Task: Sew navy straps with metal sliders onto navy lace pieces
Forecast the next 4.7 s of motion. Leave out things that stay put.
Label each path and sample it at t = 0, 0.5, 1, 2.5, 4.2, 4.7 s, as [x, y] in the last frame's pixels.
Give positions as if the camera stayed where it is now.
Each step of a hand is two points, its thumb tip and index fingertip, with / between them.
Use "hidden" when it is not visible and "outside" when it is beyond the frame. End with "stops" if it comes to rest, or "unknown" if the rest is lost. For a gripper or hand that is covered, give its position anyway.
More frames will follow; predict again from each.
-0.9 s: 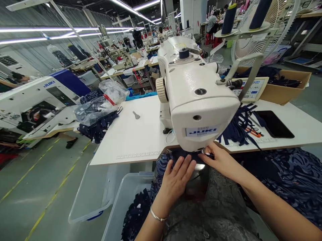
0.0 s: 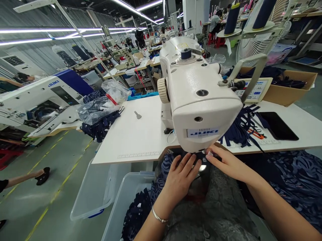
navy lace piece with strap: [176, 159] [176, 161] [175, 162] [174, 170] [233, 225] [197, 204]
left hand: [188, 171]/[200, 161] [188, 171]/[198, 160] [190, 171]/[199, 159] [190, 172]/[199, 161] [130, 180]/[127, 183] [187, 182]/[192, 185]
right hand: [206, 155]/[202, 152] [205, 152]/[196, 147] [203, 150]/[203, 158] [203, 150]/[202, 148] [260, 169]/[255, 164] [200, 181]/[196, 180]

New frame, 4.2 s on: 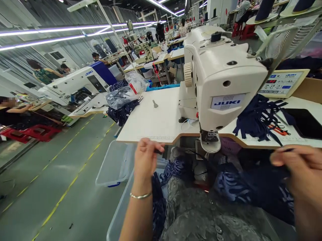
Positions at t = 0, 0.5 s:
navy lace piece with strap: [241, 184] [208, 172]
left hand: [155, 143]/[151, 147] [201, 154]/[205, 158]
right hand: [276, 149]/[271, 146] [213, 156]/[209, 156]

